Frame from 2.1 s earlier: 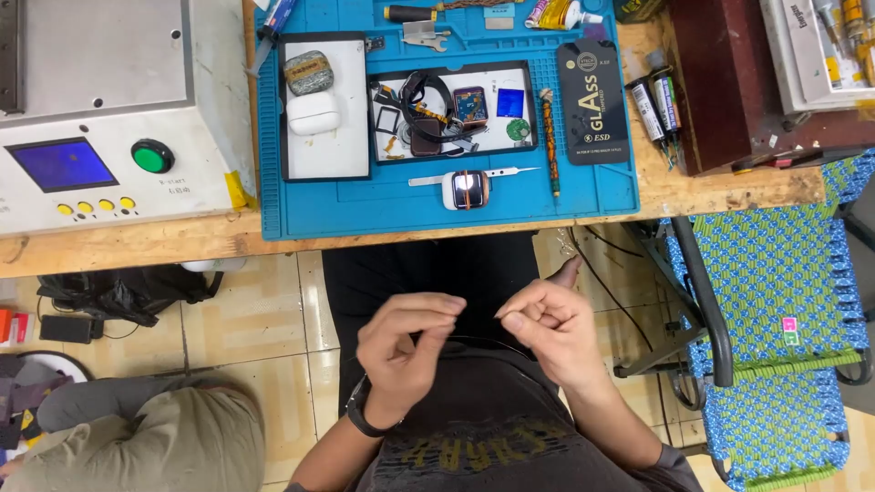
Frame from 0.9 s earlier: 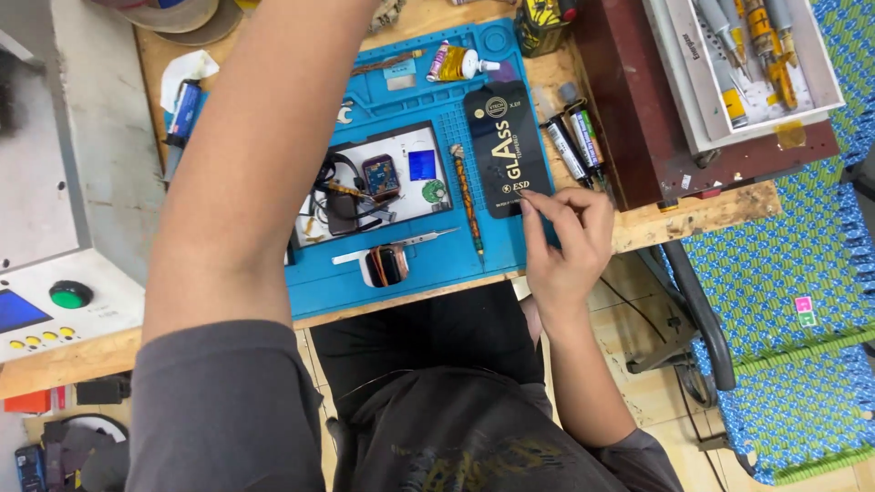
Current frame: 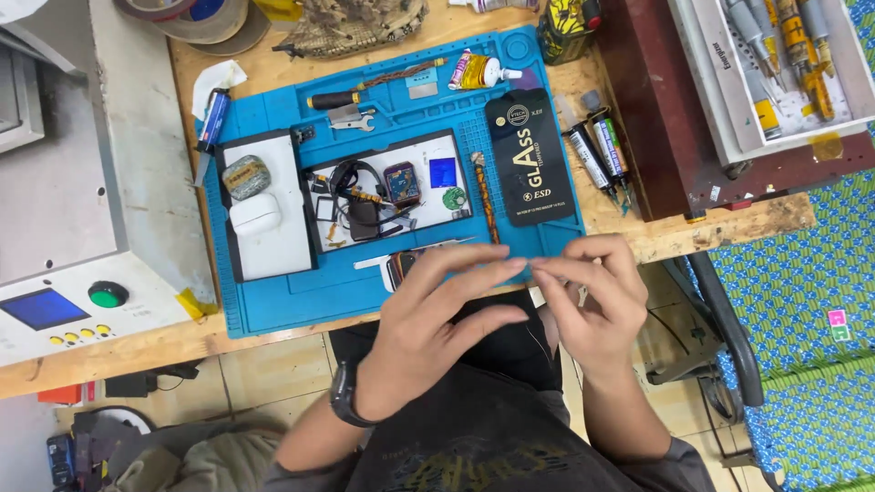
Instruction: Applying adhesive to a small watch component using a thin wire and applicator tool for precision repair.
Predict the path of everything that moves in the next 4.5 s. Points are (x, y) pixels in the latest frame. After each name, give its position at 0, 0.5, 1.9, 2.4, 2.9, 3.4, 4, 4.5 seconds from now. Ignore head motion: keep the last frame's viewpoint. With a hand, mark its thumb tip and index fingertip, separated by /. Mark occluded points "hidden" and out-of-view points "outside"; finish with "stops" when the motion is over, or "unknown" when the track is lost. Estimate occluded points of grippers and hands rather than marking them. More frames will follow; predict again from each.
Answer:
thin copper-colored wire: (528, 264) (456, 362) (456, 364) (453, 364) (441, 363) (445, 363) (406, 340) (410, 342)
left hand: (518, 316)/(515, 263) (456, 363)/(458, 358) (442, 372)/(445, 363) (415, 368)/(421, 361) (403, 359)/(406, 355) (378, 352)/(380, 354) (252, 332)/(253, 335) (244, 340)/(246, 340)
right hand: (537, 266)/(538, 261) (463, 355)/(459, 355) (464, 364)/(469, 351) (482, 362)/(488, 345) (474, 368)/(474, 361) (489, 362)/(489, 358) (526, 340)/(515, 350) (529, 338)/(518, 348)

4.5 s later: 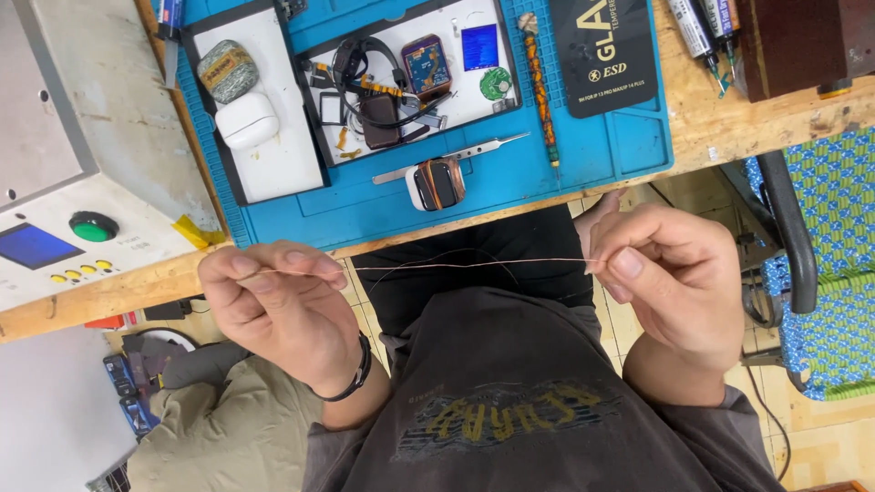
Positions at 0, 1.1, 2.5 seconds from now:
thin copper-colored wire: (458, 265) (467, 332) (500, 258)
left hand: (254, 270)/(257, 270) (189, 357)/(204, 365) (353, 272)/(347, 283)
right hand: (615, 254)/(595, 267) (616, 291)/(617, 281) (655, 232)/(647, 226)

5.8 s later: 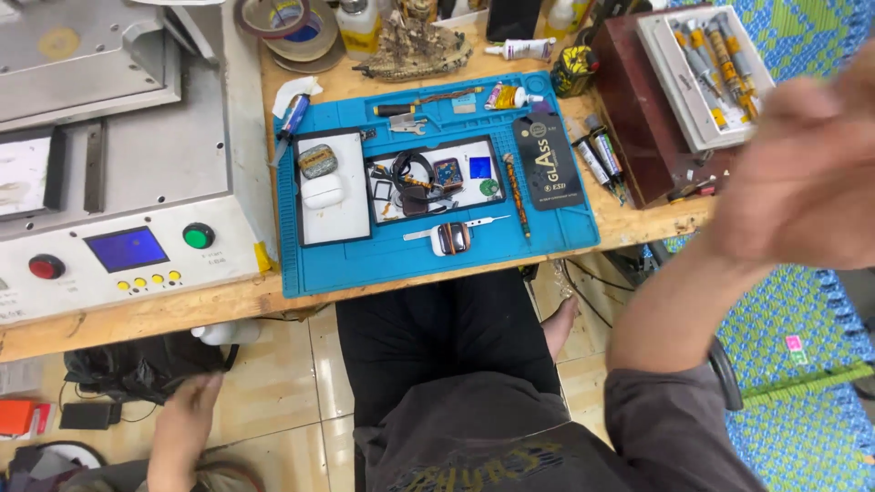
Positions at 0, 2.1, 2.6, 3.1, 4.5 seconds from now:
thin copper-colored wire: hidden (424, 344) (412, 343) (370, 332) (389, 301)
left hand: (220, 386)/(220, 395) (380, 363)/(358, 356) (374, 364)/(350, 353) (355, 333)/(357, 321) (379, 314)/(363, 301)

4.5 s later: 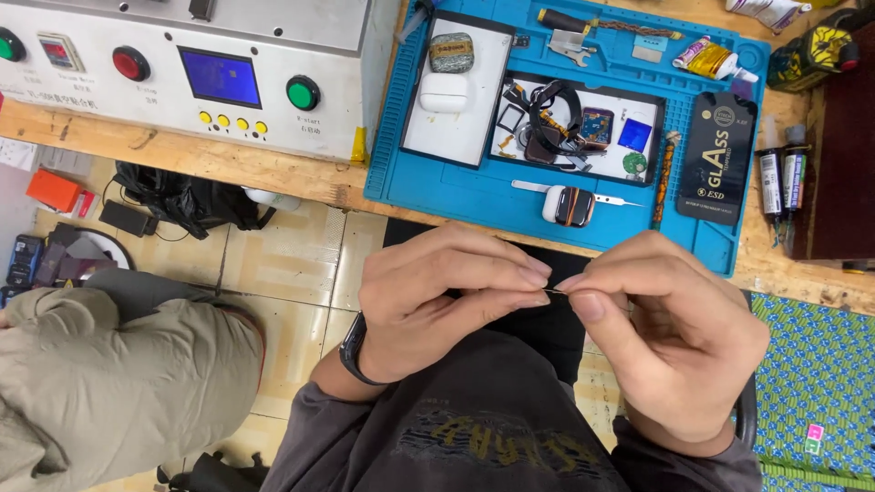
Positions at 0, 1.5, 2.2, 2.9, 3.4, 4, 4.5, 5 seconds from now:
thin copper-colored wire: (552, 290) (549, 280) (542, 281) (544, 269) (530, 257) (533, 279) (531, 269) (528, 259)
left hand: (540, 302)/(535, 283) (528, 296)/(534, 282) (507, 282)/(518, 269) (517, 274)/(515, 261) (466, 249)/(463, 244) (457, 261)/(452, 260) (459, 255)/(457, 250) (487, 245)/(485, 237)
right hand: (578, 288)/(575, 278) (573, 269)/(563, 266) (570, 280)/(561, 269) (574, 269)/(569, 255) (588, 265)/(576, 254) (583, 283)/(581, 269) (582, 270)/(579, 257) (565, 277)/(554, 245)

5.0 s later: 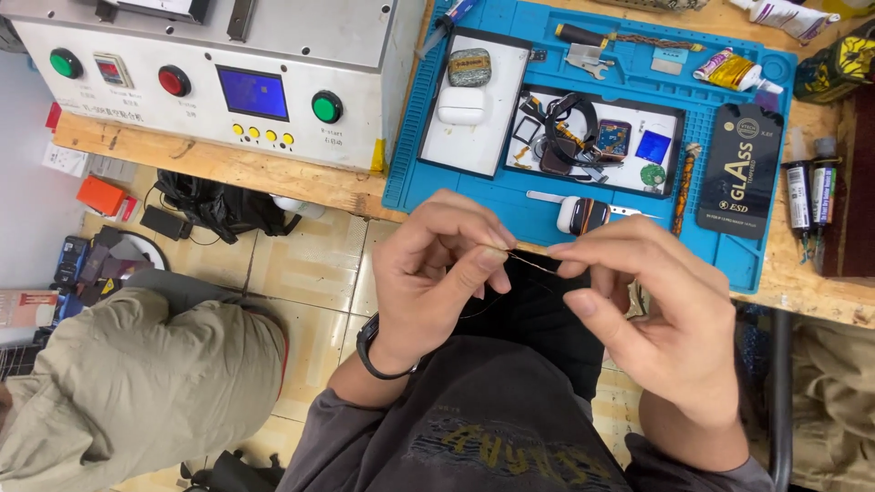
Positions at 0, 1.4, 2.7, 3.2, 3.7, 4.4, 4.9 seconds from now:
thin copper-colored wire: (533, 265) (554, 264) (527, 343) (462, 329) (578, 306) (656, 287) (713, 293)
left hand: (493, 251)/(492, 243) (536, 279)/(534, 234) (369, 258)/(370, 268) (322, 222)/(329, 230) (566, 329)/(536, 325) (587, 261)/(596, 253) (541, 220)/(545, 212)
right hand: (570, 284)/(561, 253) (584, 268)/(584, 260) unknown

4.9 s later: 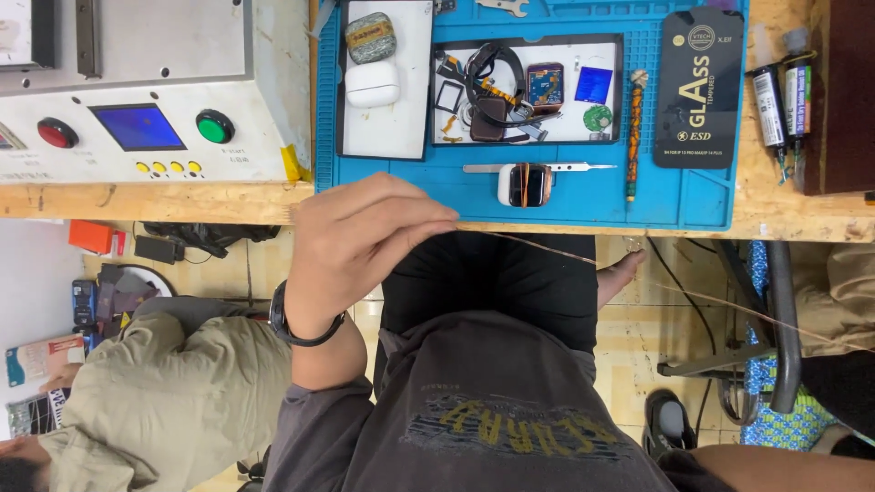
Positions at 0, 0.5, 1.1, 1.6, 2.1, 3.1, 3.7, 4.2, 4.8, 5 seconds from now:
thin copper-colored wire: (643, 277) (581, 297) (571, 262) (583, 280) (571, 272) (564, 279) (617, 238) (690, 126) (686, 131) (713, 131)
left hand: (445, 223)/(447, 213) (543, 274)/(544, 276) (542, 253)/(541, 245) (563, 273)/(557, 259) (554, 267)/(548, 254) (544, 285)/(540, 265) (540, 248)/(540, 246) (550, 210)/(526, 150) (534, 203)/(522, 154) (525, 193)/(513, 146)

